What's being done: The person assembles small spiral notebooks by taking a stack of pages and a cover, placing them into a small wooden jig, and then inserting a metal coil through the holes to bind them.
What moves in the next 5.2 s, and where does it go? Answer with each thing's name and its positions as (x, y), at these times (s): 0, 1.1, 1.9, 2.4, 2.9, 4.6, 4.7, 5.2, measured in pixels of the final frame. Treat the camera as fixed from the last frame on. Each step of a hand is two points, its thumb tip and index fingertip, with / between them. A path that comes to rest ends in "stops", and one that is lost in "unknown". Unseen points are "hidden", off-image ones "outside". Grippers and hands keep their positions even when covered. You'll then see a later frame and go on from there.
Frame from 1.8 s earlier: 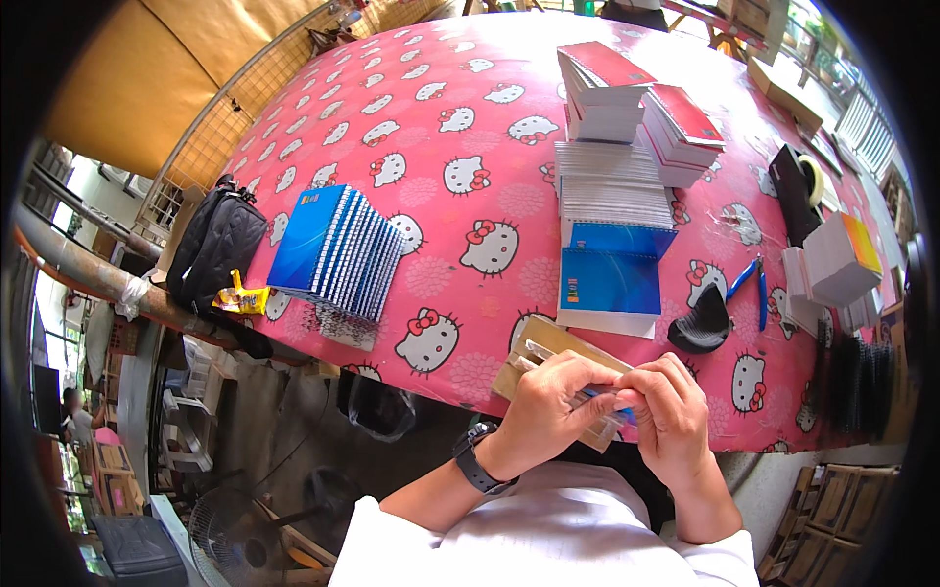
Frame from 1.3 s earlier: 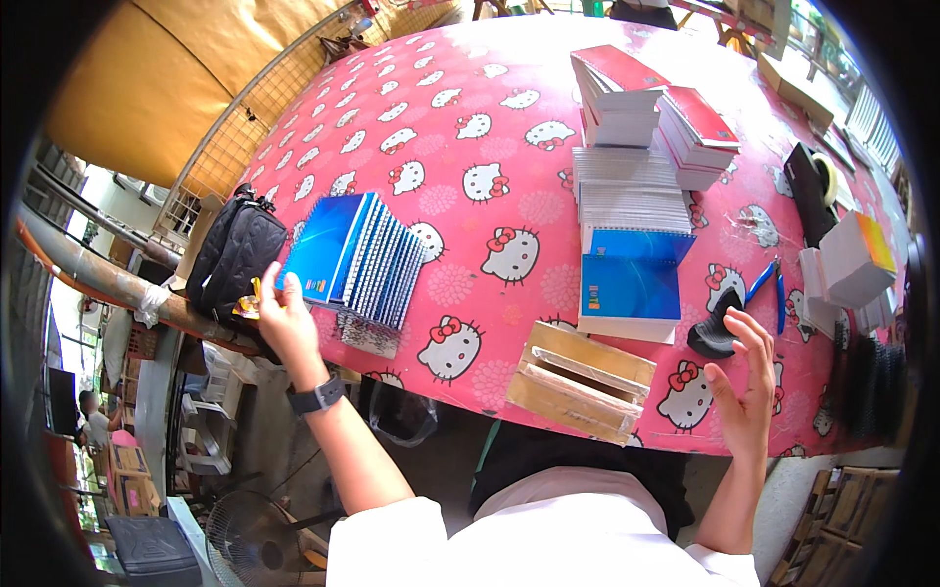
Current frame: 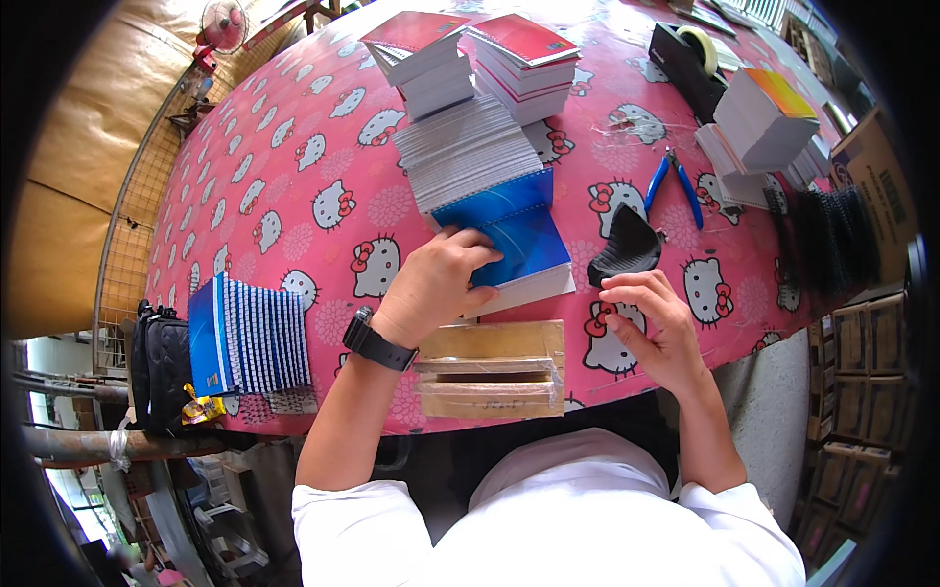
blue spiral notebook: (507, 249) (527, 386) (497, 374) (502, 369) (507, 372) (506, 370) (503, 370) (501, 364)
black rubber pad: (626, 248) (626, 248) (626, 248) (626, 248) (626, 248) (610, 271) (614, 276) (604, 324)
black metal coil: hidden hidden (785, 233) (651, 365) (624, 370) (636, 380) (640, 378) (644, 387)
left hand: (488, 292)/(497, 258) (460, 391)/(454, 371) (446, 369)/(441, 348) (563, 395)/(558, 355) (558, 385)/(564, 378) (587, 394)/(579, 376) stops
right hand: (610, 320)/(607, 296) (578, 404)/(553, 374) (787, 214)/(794, 210) (624, 371)/(611, 349) (604, 384)/(588, 365) (616, 322)/(606, 254) (617, 328)/(607, 258) (663, 359)/(601, 308)

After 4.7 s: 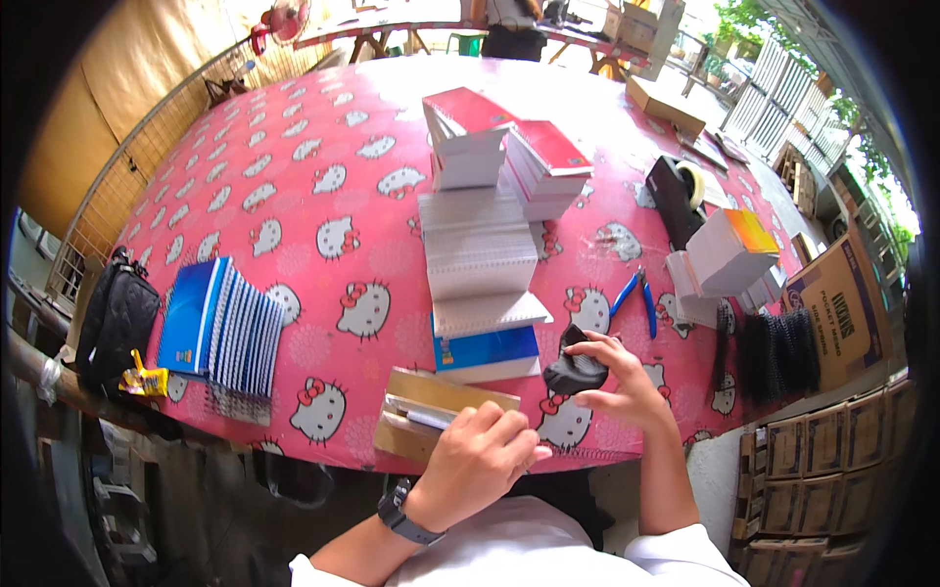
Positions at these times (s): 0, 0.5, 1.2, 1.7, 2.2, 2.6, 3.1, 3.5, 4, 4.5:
blue spiral notebook: (464, 427) (464, 421) (454, 425) (449, 425) (438, 420) (451, 420) (489, 424) (516, 431) (502, 431) (203, 320)
black rubber pad: (576, 365) (567, 400) (544, 393) (530, 377) (498, 401) (475, 377) (613, 359) (615, 351) stops
black metal coil: (585, 452) (581, 457) (555, 447) (546, 443) (469, 431) (492, 431) (494, 426) (531, 430) (496, 426) (219, 316)
left hand: (536, 458)/(534, 439) (539, 457)/(533, 435) (485, 449)/(486, 415) (429, 434)/(408, 400) (434, 432)/(415, 401) (436, 429)/(418, 395) (452, 422)/(450, 402) (511, 438)/(511, 422) (517, 428)/(506, 414) (220, 237)/(226, 227)
right hand: (569, 409)/(572, 350) (612, 431)/(561, 389) (543, 424)/(543, 383) (529, 414)/(532, 368) (509, 449)/(493, 397) (480, 415)/(476, 366) (603, 385)/(625, 349) (514, 449)/(528, 417) (507, 446)/(520, 408) (550, 401)/(560, 368)

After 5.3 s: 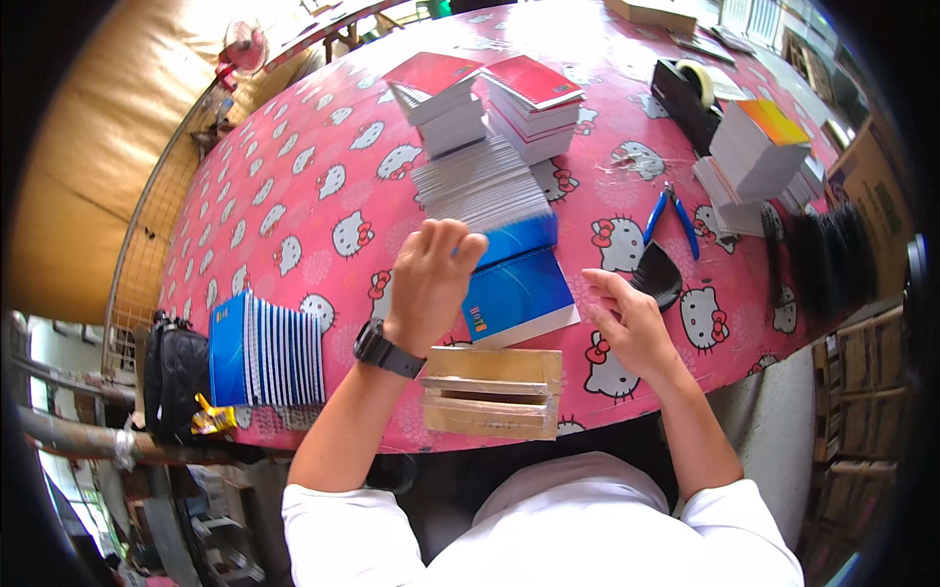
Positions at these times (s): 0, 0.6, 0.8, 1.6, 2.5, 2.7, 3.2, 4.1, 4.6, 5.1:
blue spiral notebook: (517, 293) (518, 284) (521, 281) (519, 281) (523, 280) (522, 275) (544, 314) (532, 401) (505, 399) (489, 400)
left hand: (467, 260)/(481, 247) (516, 321)/(524, 270) (515, 318)/(521, 277) (517, 308)/(519, 276) (521, 310)/(520, 276) (518, 303)/(519, 273) (529, 352)/(565, 311) (467, 417)/(441, 351) (558, 414)/(541, 364) (565, 397)/(548, 361)
right hand: (582, 312)/(583, 277) (569, 301)/(562, 267) (568, 300)/(562, 268) (572, 305)/(566, 278) (561, 314)/(561, 251) (571, 295)/(576, 250) (571, 317)/(556, 295) (551, 445)/(565, 341) (774, 244)/(785, 242) (791, 235)/(792, 218)

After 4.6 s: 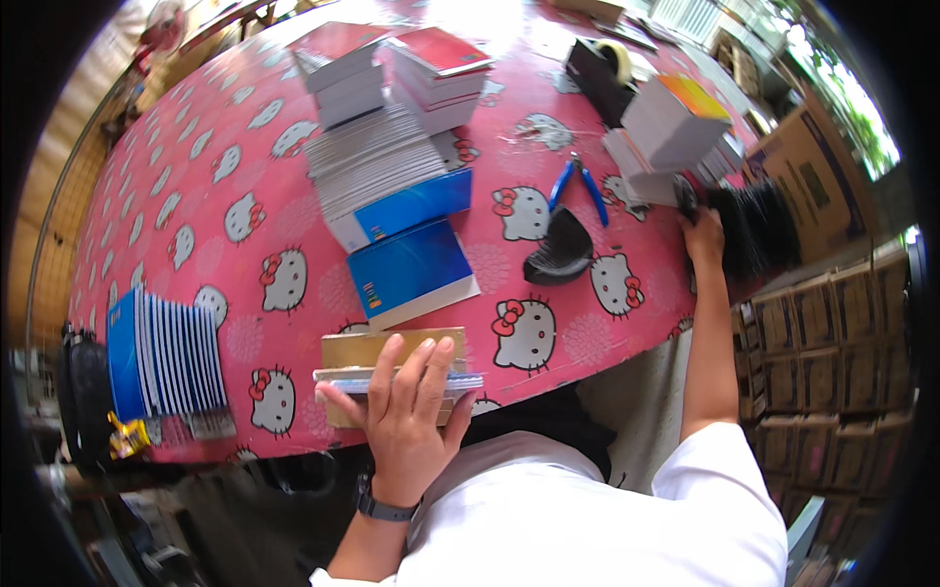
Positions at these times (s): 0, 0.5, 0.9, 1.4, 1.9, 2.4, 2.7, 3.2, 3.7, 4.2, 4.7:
blue spiral notebook: (407, 384) (390, 387) (386, 385) (399, 380) (393, 380) (387, 381) (385, 380) (382, 382) (382, 378) (386, 380) (378, 373)
black rubber pad: (560, 249) (560, 249) (560, 249) (560, 249) (560, 249) (556, 254) (551, 257) (473, 339) (434, 312) (394, 321) (370, 366)
black metal coil: hidden (696, 204) (544, 349) (500, 358) (496, 369) (509, 370) (502, 365) (491, 379) (452, 378) (423, 381) (373, 380)
left hand: (467, 394)/(440, 343) (472, 376)/(448, 339) (393, 408)/(345, 355) (469, 376)/(445, 333) (469, 387)/(449, 342) (474, 396)/(456, 378) (467, 386)/(455, 374) (403, 397)/(373, 350) (357, 396)/(320, 363) (353, 394)/(323, 361) (355, 386)/(320, 355)
right hand: (682, 214)/(694, 211) (701, 204)/(702, 189) (532, 366)/(493, 337) (493, 370)/(469, 357) (484, 379)/(457, 332) (549, 275)/(555, 212) (551, 299)/(543, 234) (500, 394)/(458, 333) (456, 373)/(433, 311) (411, 377)/(392, 321) (392, 406)/(364, 350)

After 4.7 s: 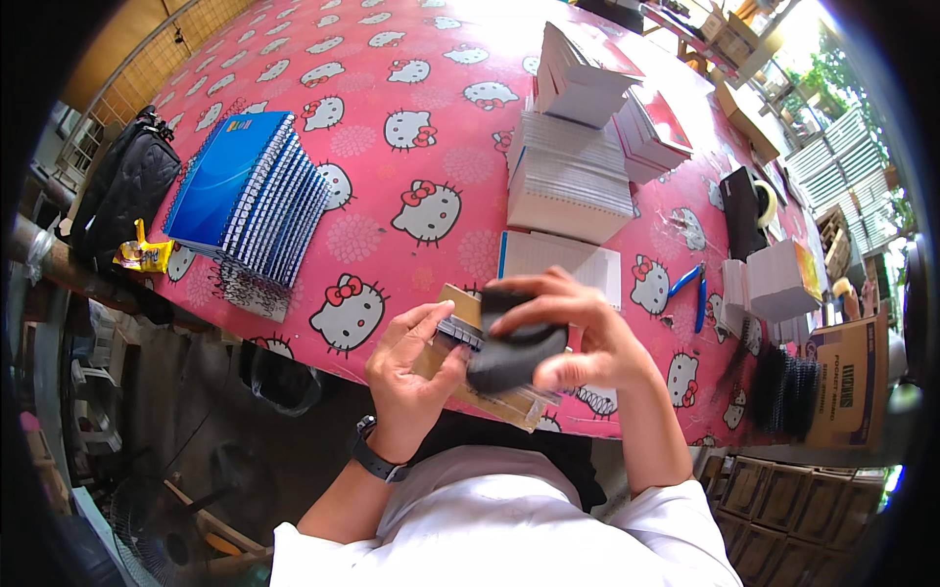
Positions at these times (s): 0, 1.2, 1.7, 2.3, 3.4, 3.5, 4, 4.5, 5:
blue spiral notebook: (492, 348) (568, 374) (558, 380) (187, 169) (211, 168) stops
black rubber pad: (515, 340) (687, 319) stops
black metal coil: (507, 354) (589, 381) (584, 384) (215, 103) hidden hidden hidden hidden hidden
loose blue cover with punched pages: (562, 266) (562, 266) (562, 266) (562, 266) (564, 262) (566, 262) (576, 218) (567, 231) (569, 256)
left hand: (458, 347)/(446, 300) (571, 385)/(582, 367) (575, 388)/(582, 374) (162, 203)/(144, 196) (528, 293)/(548, 262) (532, 294)/(552, 259) (541, 242)/(566, 231) (548, 227)/(578, 222) (544, 252)/(567, 247)
right hand: (522, 387)/(504, 321) (581, 393)/(608, 364) (570, 402)/(596, 376) (627, 325)/(642, 298) (599, 306)/(602, 250) (598, 294)/(606, 242) (601, 282)/(608, 233) (598, 275)/(613, 212) (598, 273)/(616, 216)

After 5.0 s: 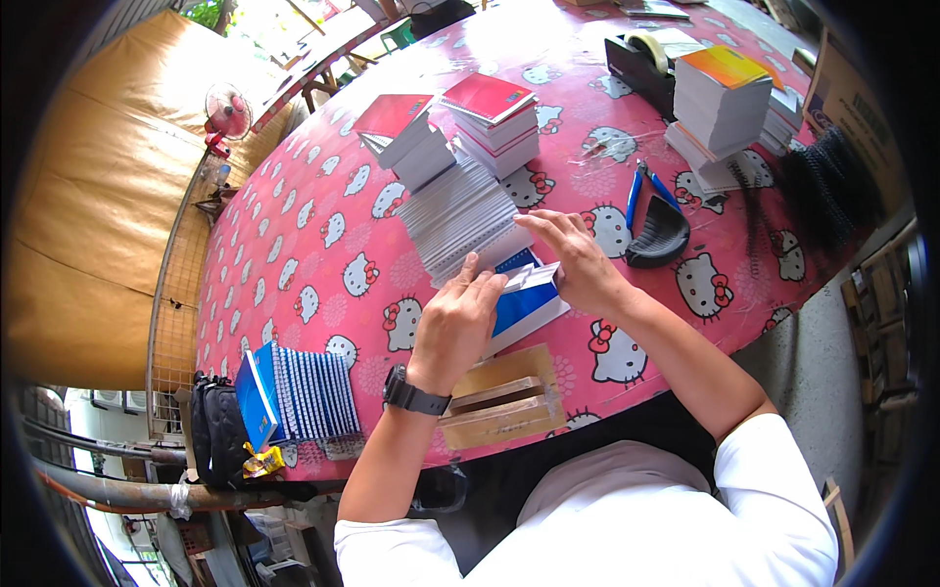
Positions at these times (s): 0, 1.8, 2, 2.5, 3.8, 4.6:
blue-covered unbound notebook: (517, 308) (510, 312) (512, 315) (517, 316) (518, 401) (531, 409)
loose blue cover with punched pages: (513, 277) (453, 262) (462, 270) (464, 265) (453, 279) (453, 279)
left hand: (487, 295)/(498, 277) (411, 289)/(418, 265) (417, 298)/(426, 277) (415, 296)/(417, 276) (493, 426)/(521, 388) (482, 442)/(411, 374)
right hand: (557, 263)/(519, 216) (522, 309)/(516, 266) (527, 323)/(528, 277) (532, 325)/(521, 284) (602, 366)/(589, 347) (569, 425)/(568, 368)

